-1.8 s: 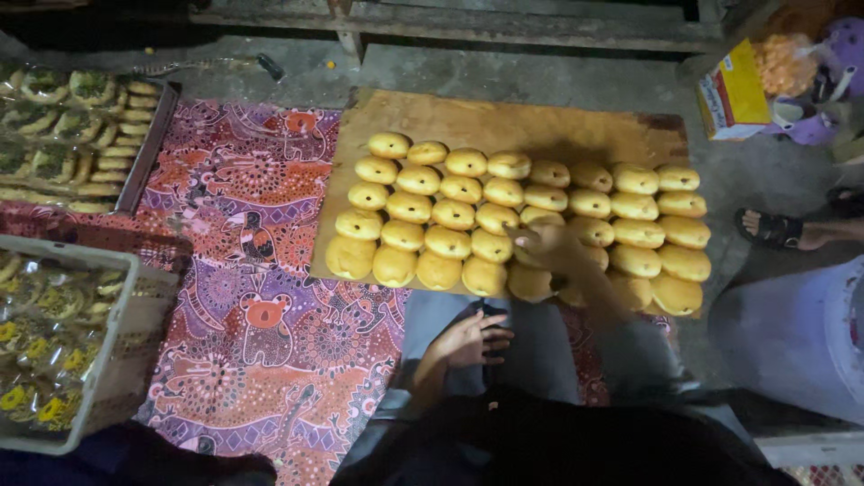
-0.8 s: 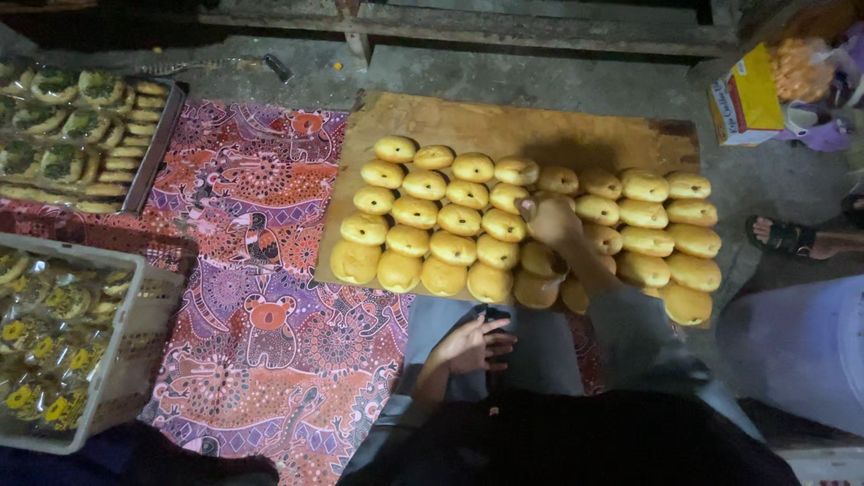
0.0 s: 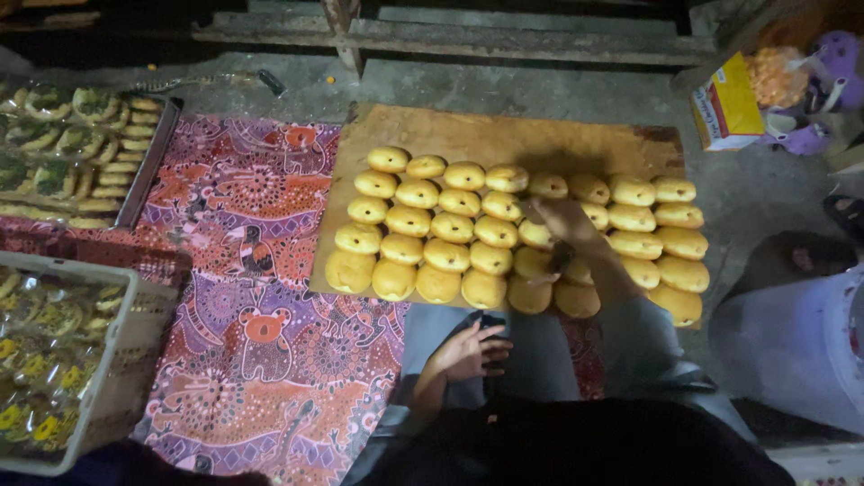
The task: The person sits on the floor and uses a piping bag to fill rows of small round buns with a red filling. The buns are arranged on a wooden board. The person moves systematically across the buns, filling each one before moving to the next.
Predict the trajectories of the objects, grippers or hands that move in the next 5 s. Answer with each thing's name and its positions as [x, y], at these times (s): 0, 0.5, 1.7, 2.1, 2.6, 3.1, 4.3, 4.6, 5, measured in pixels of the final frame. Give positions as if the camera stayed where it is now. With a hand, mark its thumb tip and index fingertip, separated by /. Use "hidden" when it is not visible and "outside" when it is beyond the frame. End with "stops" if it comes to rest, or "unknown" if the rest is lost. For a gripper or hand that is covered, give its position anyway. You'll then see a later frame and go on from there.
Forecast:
plastic piping bag of dark filling: [537, 213] [536, 195] [529, 193] [544, 229] [565, 262] [526, 238] [503, 388] [498, 367] [464, 326]
left hand: [476, 323]/[503, 330] [477, 321]/[504, 325] [481, 321]/[507, 326] [486, 325]/[510, 343] [554, 338]/[557, 327] [485, 328]/[490, 332] [480, 380]/[495, 384] [482, 383]/[486, 395] [438, 356]/[441, 388]
right hand: [535, 202]/[535, 212] [520, 169]/[521, 173] [525, 182]/[531, 193] [573, 173]/[555, 186] [588, 254]/[578, 291] [534, 239]/[523, 232] [480, 399]/[470, 383] [479, 384]/[472, 388] [475, 341]/[440, 326]

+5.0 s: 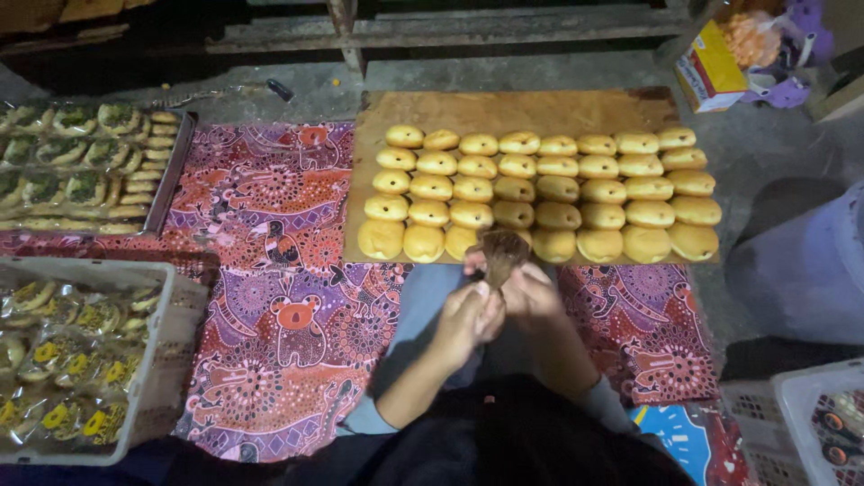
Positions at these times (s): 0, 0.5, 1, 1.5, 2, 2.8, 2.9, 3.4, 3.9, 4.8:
plastic piping bag of dark filling: [502, 254] [517, 255] [481, 248] [442, 259] [443, 284] [436, 280] [436, 280] [452, 281] [451, 233] [457, 233]
left hand: [481, 282]/[486, 311] [501, 281]/[507, 291] [481, 325]/[479, 341] [495, 372]/[491, 378] [466, 389]/[466, 386] [159, 311]/[154, 298] [148, 306]/[146, 291] [158, 298]/[162, 287] [430, 337]/[464, 354] [437, 335]/[473, 357]
right hand: [513, 266]/[478, 259] [510, 265]/[498, 278] [479, 250]/[479, 268] [433, 279]/[438, 245] [432, 285]/[433, 274] [422, 264]/[429, 273] [421, 265]/[427, 276] [440, 279]/[448, 279] [441, 235]/[455, 230] [446, 237]/[463, 233]

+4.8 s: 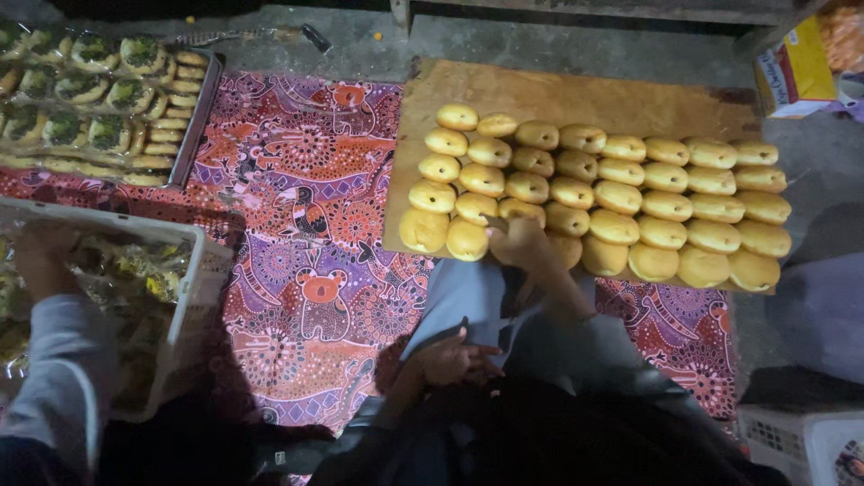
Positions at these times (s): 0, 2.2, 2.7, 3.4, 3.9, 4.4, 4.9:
plastic piping bag of dark filling: [498, 227] [511, 178] [539, 213] [532, 253] [548, 249] [558, 234] [534, 204]
left hand: [465, 329]/[501, 355] [465, 346]/[489, 349] [513, 301]/[525, 296] [523, 281]/[529, 299] [532, 282]/[534, 298] [515, 327]/[515, 341] [529, 321]/[522, 320]
right hand: [486, 230]/[504, 227] [502, 173]/[511, 178] [549, 196]/[536, 203] [545, 255]/[521, 254] [554, 256]/[546, 266] [567, 223]/[564, 239] [534, 211]/[527, 206]

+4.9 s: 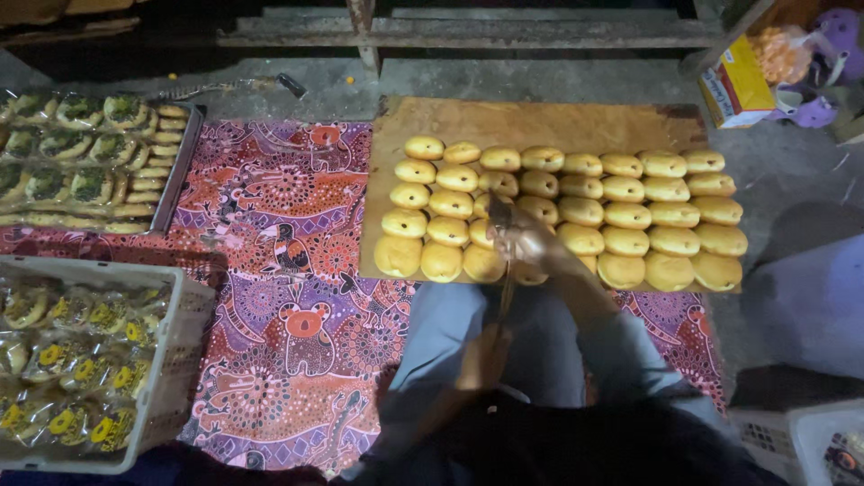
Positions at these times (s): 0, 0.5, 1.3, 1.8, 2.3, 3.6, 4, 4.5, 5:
plastic piping bag of dark filling: [502, 221] [493, 165] [488, 163] [489, 162] [491, 163] [518, 246] [506, 275] [504, 267] [505, 279]
left hand: [507, 334]/[500, 334] [482, 310]/[474, 308] [486, 312]/[476, 309] [485, 314]/[477, 309] [485, 314]/[477, 308] [491, 318]/[502, 314] [487, 324]/[494, 333] [478, 305]/[490, 304] [499, 328]/[500, 337]
right hand: [501, 227]/[495, 223] [481, 160]/[476, 147] [464, 158]/[473, 160] [469, 159]/[477, 164] [477, 159]/[481, 160] [520, 257]/[502, 236] [510, 296]/[495, 295] [487, 310]/[469, 304] [528, 297]/[518, 294]

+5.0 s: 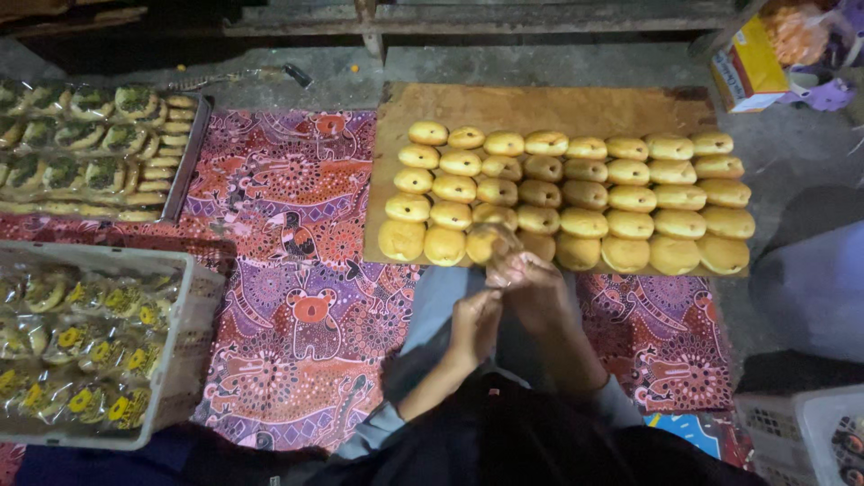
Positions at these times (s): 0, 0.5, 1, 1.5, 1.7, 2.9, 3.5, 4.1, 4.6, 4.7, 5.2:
plastic piping bag of dark filling: [502, 247] [535, 234] [524, 233] [482, 250] [481, 255] [524, 235] [473, 188] [487, 164] [501, 165] [505, 165] [526, 184]
left hand: [496, 297]/[498, 306] [479, 333]/[479, 350] [470, 342]/[467, 362] [467, 300]/[472, 323] [473, 288]/[477, 312] [498, 350]/[495, 355] [504, 283]/[465, 241] [550, 287]/[549, 257] [506, 260]/[508, 223] [506, 263]/[515, 233] [508, 289]/[528, 269]
right hand: [524, 261]/[514, 259] [533, 235]/[535, 245] [514, 228]/[507, 239] [511, 255]/[480, 240] [493, 272]/[456, 279] [513, 237]/[509, 243] [481, 188]/[484, 181] [497, 171]/[501, 163] [506, 173]/[507, 162] [506, 170]/[509, 167] [520, 181]/[527, 172]

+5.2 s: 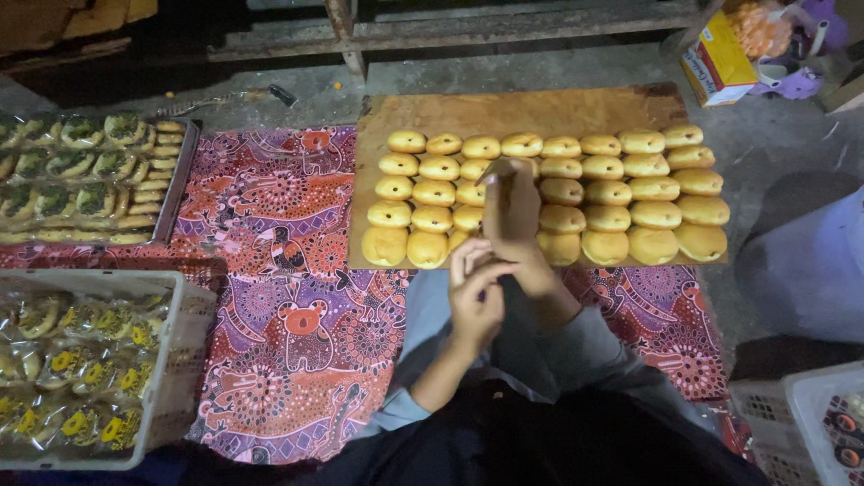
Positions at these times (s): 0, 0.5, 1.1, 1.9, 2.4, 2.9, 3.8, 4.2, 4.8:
plastic piping bag of dark filling: [499, 180] [447, 218] [454, 224] [468, 215] [469, 212] [472, 218] [513, 238] [486, 247] [511, 251]
left hand: [490, 282]/[506, 261] [450, 278]/[459, 228] [451, 277]/[469, 244] [466, 286]/[457, 264] [499, 276]/[464, 262] [470, 277]/[421, 252] [363, 297]/[350, 257] [431, 296]/[432, 282] [485, 327]/[492, 340]
right hand: [493, 177]/[499, 167] [447, 224]/[448, 208] [449, 225]/[453, 216] [466, 216]/[469, 204] [456, 225]/[460, 214] [470, 216]/[473, 209] [506, 238]/[511, 229] [502, 245]/[487, 240] [505, 259]/[498, 259]

